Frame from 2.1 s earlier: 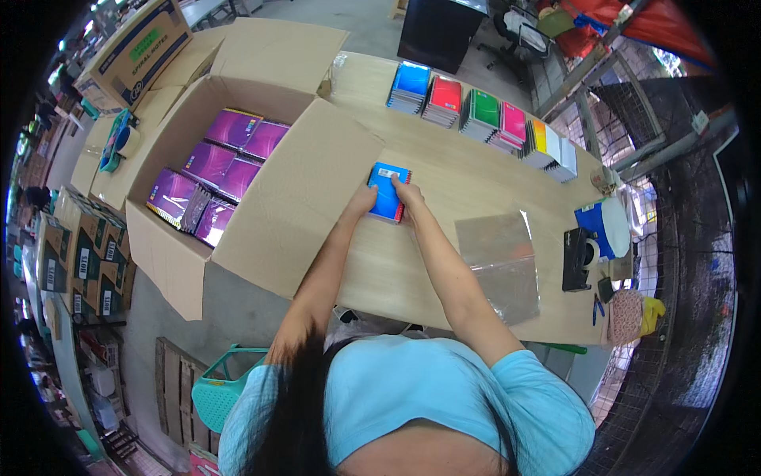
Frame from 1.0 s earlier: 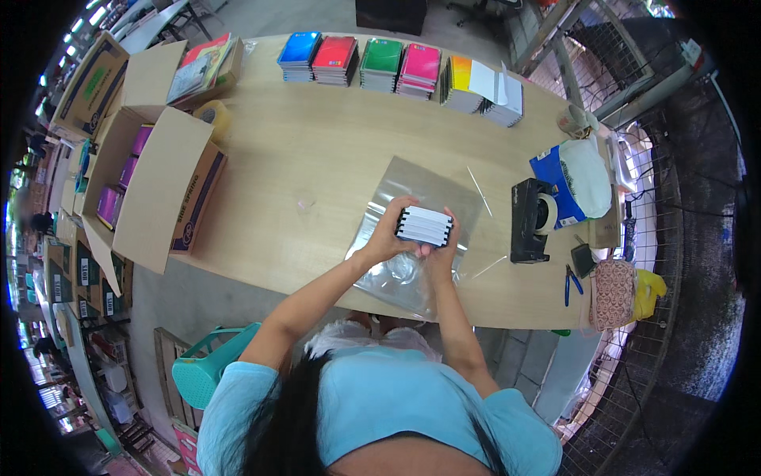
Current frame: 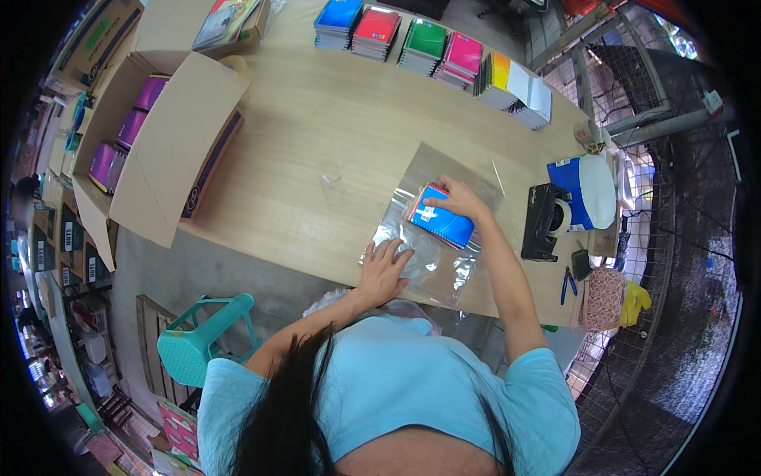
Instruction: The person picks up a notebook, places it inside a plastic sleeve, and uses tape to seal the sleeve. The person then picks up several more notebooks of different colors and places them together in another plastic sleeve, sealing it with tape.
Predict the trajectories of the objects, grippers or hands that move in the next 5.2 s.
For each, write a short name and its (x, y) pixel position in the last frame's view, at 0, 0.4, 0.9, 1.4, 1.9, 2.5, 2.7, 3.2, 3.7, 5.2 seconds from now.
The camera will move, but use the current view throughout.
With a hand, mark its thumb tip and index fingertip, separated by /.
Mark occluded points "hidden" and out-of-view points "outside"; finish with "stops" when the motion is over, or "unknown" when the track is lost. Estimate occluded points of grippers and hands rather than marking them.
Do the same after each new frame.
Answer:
clear plastic sleeve: (430, 228) (433, 228) (433, 233) (436, 229) (445, 217) (443, 212) (448, 212) (440, 216) (444, 211) (444, 217)
left hand: (407, 282)/(412, 253) (406, 283)/(412, 255) (409, 259)/(403, 255) (402, 224)/(414, 209) (445, 259)/(460, 237) (444, 249)/(462, 222) (443, 253)/(461, 222) (435, 265)/(451, 232) (437, 264)/(455, 232) (417, 251)/(425, 228)
right hand: (425, 203)/(440, 189) (426, 205)/(440, 183) (424, 282)/(436, 266) (468, 256)/(470, 251) (481, 217)/(482, 217) (471, 177)/(472, 183) (469, 172)/(472, 168) (446, 177)/(443, 196) (469, 186)/(473, 178) (439, 232)/(441, 216)

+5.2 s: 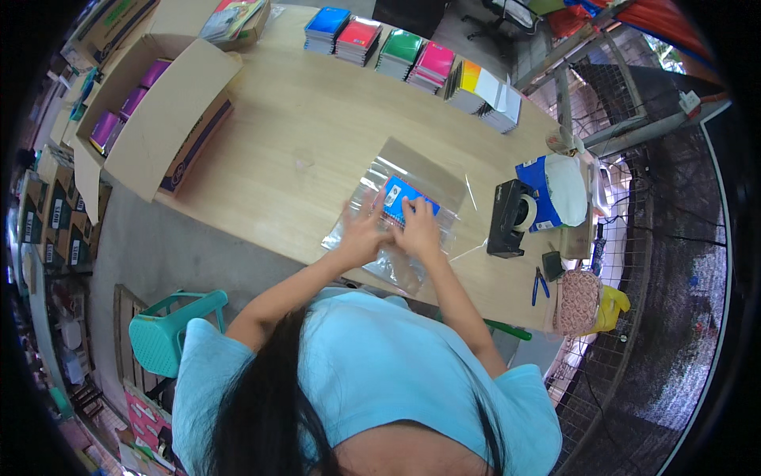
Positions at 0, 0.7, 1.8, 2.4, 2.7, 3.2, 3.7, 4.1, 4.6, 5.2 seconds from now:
stack of spiral notebooks: (408, 203) (408, 204) (408, 205) (407, 205) (407, 204) (408, 226) stops
clear plastic sleeve: (408, 206) (408, 207) (410, 207) (407, 207) (407, 206) (409, 227) stops
left hand: (381, 238)/(390, 216) (396, 223)/(415, 200) (391, 226)/(419, 213) (389, 226)/(417, 217) (397, 234)/(393, 209) (399, 255)/(386, 202) (381, 246)/(383, 200) (369, 241)/(409, 228) (372, 240)/(418, 239) (399, 252)/(409, 237)
right hand: (403, 221)/(405, 205) (398, 232)/(415, 213) (488, 255)/(485, 258) (412, 211)/(431, 199) (409, 211)/(429, 191) (390, 247)/(416, 222) (423, 244)/(450, 214) (443, 233)/(440, 224) (411, 227)/(415, 203) (409, 223)/(429, 182)

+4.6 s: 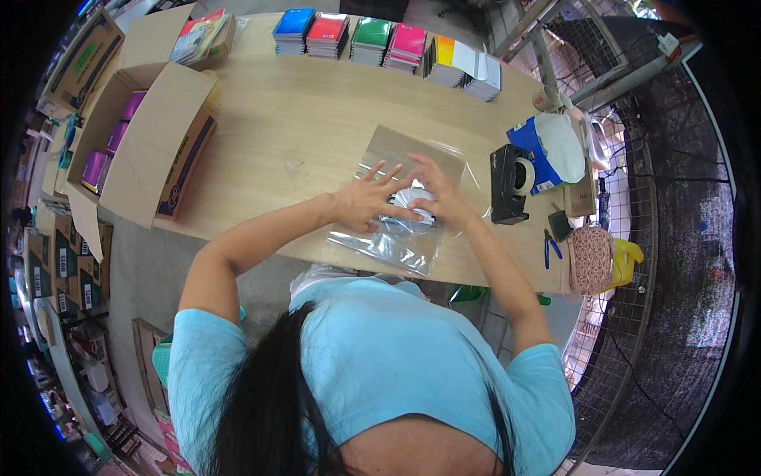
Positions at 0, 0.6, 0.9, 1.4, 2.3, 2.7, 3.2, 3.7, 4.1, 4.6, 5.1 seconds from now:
left hand: (374, 226)/(419, 217) (402, 232)/(409, 216) (412, 218)/(408, 198) (412, 208)/(399, 168) (410, 213)/(409, 208) (410, 215)/(408, 209) (412, 214)/(409, 210) (421, 216)/(443, 158) (398, 228)/(403, 179) (413, 231)/(407, 183) (396, 219)/(384, 191)
right hand: (409, 206)/(409, 181) (407, 203)/(419, 159) (407, 204)/(418, 161) (407, 197)/(418, 161) (518, 205)/(517, 212) (490, 232)/(486, 232) (423, 220)/(415, 236) (406, 244)/(394, 232) (419, 235)/(443, 195) (413, 228)/(435, 188) (424, 219)/(432, 192)

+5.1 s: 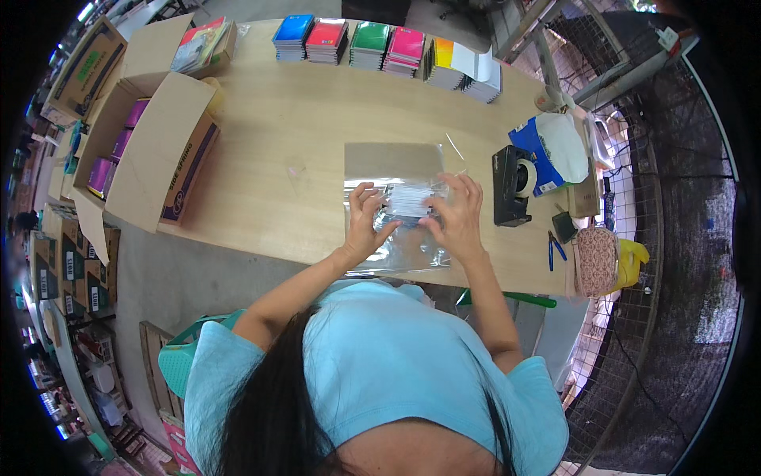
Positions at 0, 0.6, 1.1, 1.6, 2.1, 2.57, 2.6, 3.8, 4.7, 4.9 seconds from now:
left hand: (396, 223)/(384, 195) (400, 227)/(390, 200) (391, 237)/(410, 202) (371, 244)/(418, 220) (405, 205)/(408, 186) (407, 216)/(399, 204) (405, 217)/(396, 206) (408, 209)/(410, 201) (413, 214)/(411, 212) (410, 209)/(408, 189)
right hand: (424, 223)/(431, 195) (426, 234)/(424, 212) (446, 215)/(439, 201) (416, 201)/(407, 191) (407, 195)/(421, 150) (407, 194)/(424, 152) (407, 194)/(423, 152) (532, 204)/(534, 205) (419, 217)/(420, 231) (418, 217)/(417, 234)

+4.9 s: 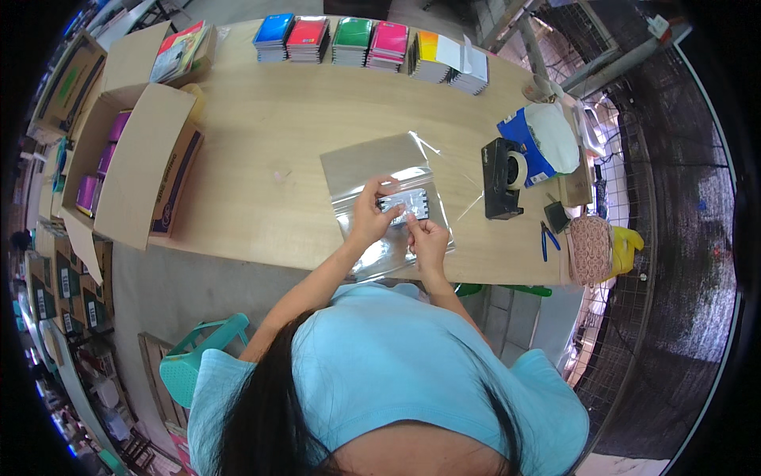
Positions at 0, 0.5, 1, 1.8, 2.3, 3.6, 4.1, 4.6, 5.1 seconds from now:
stack of spiral notebooks: (404, 206) (396, 229) (87, 121) hidden hidden hidden hidden hidden hidden
clear plastic sleeve: (404, 206) (396, 229) (87, 121) hidden hidden hidden hidden hidden hidden
blue spiral notebook: (274, 29) (274, 29) (274, 29) (274, 29) (274, 29) (280, 73) (315, 91) (334, 95) (328, 91)
red spiral notebook: (307, 32) (307, 32) (307, 32) (307, 32) (307, 32) (307, 29) (318, 74) (320, 92) (315, 88)
left hand: (399, 208)/(396, 188) (385, 259)/(421, 248) (207, 262)/(188, 238) (287, 244)/(293, 220) (339, 242)/(358, 193) (268, 62)/(272, 61) (268, 70)/(314, 65) (319, 98)/(324, 85) (315, 93)/(314, 81)
right hand: (408, 215)/(408, 233) (428, 206)/(401, 216) (77, 119)/(92, 98) (320, 169)/(330, 151) (414, 241)/(444, 234) (315, 31)/(331, 30) (317, 70)/(305, 65) (360, 40)/(371, 40) (347, 28)/(352, 19)

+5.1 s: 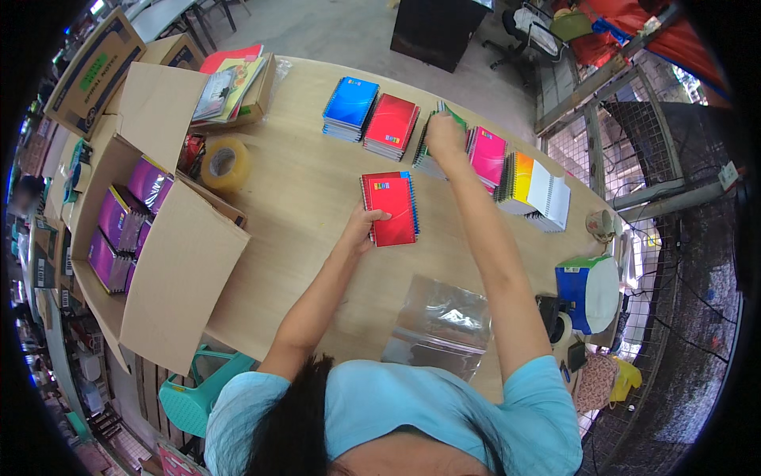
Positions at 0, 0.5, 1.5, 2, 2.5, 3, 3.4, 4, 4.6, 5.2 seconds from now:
blue spiral notebook: (400, 207) (423, 228) hidden hidden hidden hidden hidden hidden (460, 384) (439, 353)
red spiral notebook: (389, 209) (394, 231) (426, 248) (435, 254) hidden hidden hidden hidden hidden (444, 358)
green spiral notebook: (446, 126) (411, 222) (450, 250) (457, 256) (454, 234) (452, 227) hidden hidden hidden (442, 344)
pink spiral notebook: (487, 155) (482, 152) (431, 278) (439, 288) (438, 245) (437, 237) hidden hidden hidden (444, 345)
yellow spiral notebook: (522, 177) (522, 177) (522, 177) (522, 177) (515, 172) (503, 203) (453, 260) (466, 299) (457, 325) (449, 348)
purple spiral notebook: (554, 201) (554, 201) (554, 201) (554, 195) (554, 193) (554, 193) (556, 193) (450, 330) (471, 357) (450, 339)
left hand: (388, 216)/(386, 191) (404, 219)/(409, 207) (426, 266)/(437, 256) (431, 278)/(446, 265) (427, 237)/(438, 233) (428, 227)/(436, 221) (450, 263)/(450, 245) (446, 311)/(455, 307) (433, 374)/(455, 344) (438, 371)/(440, 314)
right hand: (435, 126)/(442, 114) (487, 161)/(502, 158) (480, 206)/(482, 189) (557, 204)/(568, 209) (518, 176)/(531, 184) (512, 209)/(512, 201) (558, 214)/(564, 200) (481, 323)/(476, 317) (466, 394)/(479, 352) (435, 370)/(467, 331)

